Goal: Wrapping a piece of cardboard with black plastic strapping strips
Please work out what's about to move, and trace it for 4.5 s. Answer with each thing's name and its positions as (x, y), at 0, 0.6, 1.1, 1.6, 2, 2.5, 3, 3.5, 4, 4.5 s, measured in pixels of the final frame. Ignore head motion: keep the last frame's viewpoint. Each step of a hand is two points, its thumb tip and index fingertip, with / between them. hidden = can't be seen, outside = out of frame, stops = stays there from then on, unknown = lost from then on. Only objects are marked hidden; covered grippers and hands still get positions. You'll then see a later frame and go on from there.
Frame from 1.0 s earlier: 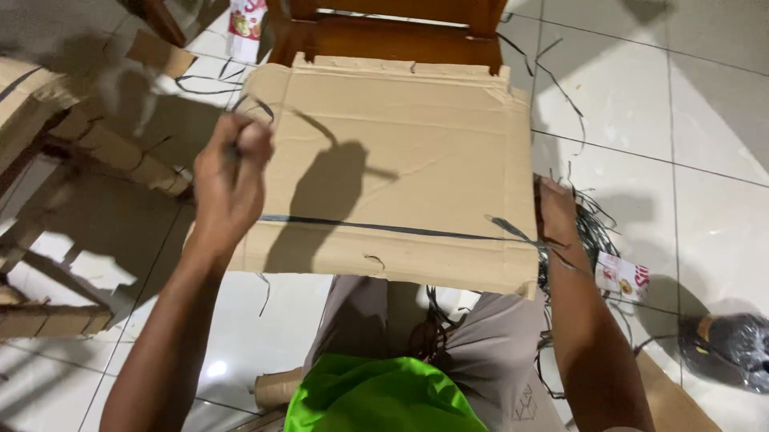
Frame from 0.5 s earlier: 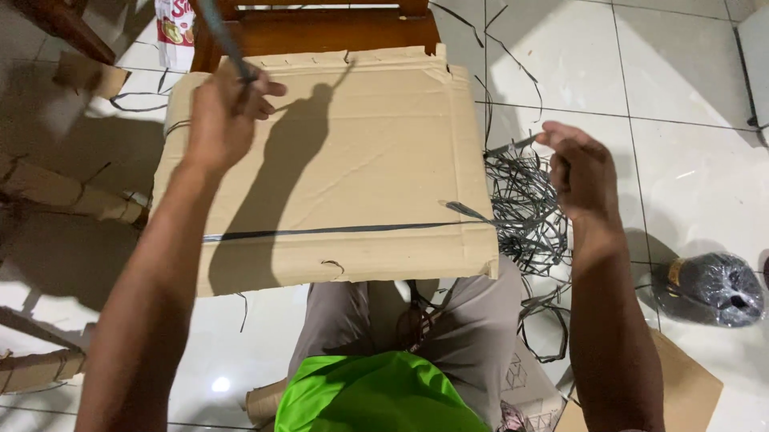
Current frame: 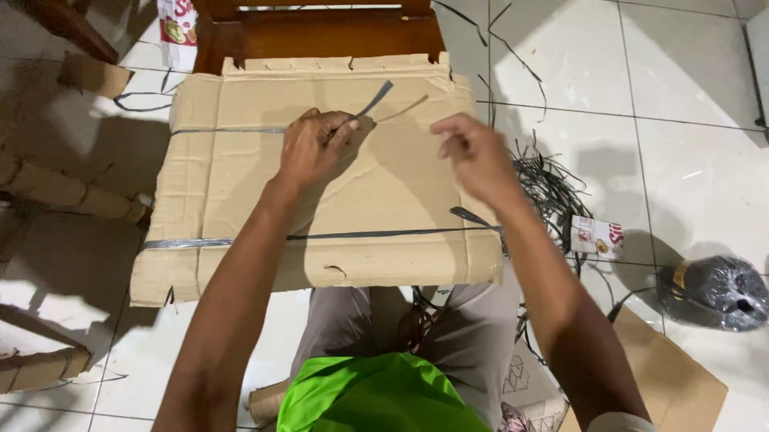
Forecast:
black plastic strapping strip: (279, 130) (290, 144) (288, 145) (298, 143) (325, 138) (335, 127) (331, 123) (327, 117) (325, 115) (322, 140)
left hand: (356, 125)/(347, 143) (368, 142)/(367, 154) (362, 143)/(364, 152) (380, 146)/(376, 155) (451, 137)/(442, 148) (472, 127)/(461, 148) (475, 130)/(474, 130) (471, 119)/(484, 107) (466, 136)/(461, 140) (477, 123)/(470, 139)
right hand: (449, 144)/(433, 132) (397, 151)/(386, 142) (343, 174)/(339, 165) (382, 151)/(380, 149) (453, 125)/(450, 129) (482, 130)/(479, 139) (491, 126)/(495, 126) (479, 138)/(479, 142) (493, 134)/(488, 135) (490, 144)/(484, 141)

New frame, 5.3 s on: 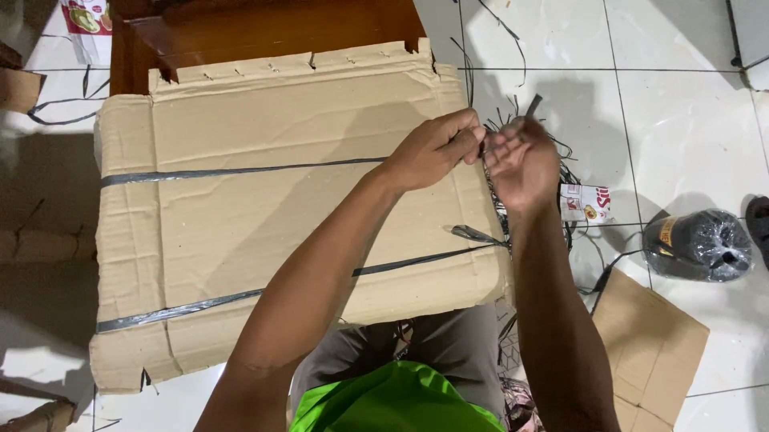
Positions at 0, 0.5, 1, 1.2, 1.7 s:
left hand: (476, 129)/(474, 147) (477, 119)/(478, 149) (484, 122)/(477, 159) (498, 126)/(474, 168) (456, 99)/(445, 142)
right hand: (527, 119)/(519, 129) (504, 108)/(505, 125) (482, 110)/(473, 124) (482, 102)/(477, 120) (480, 103)/(479, 122)

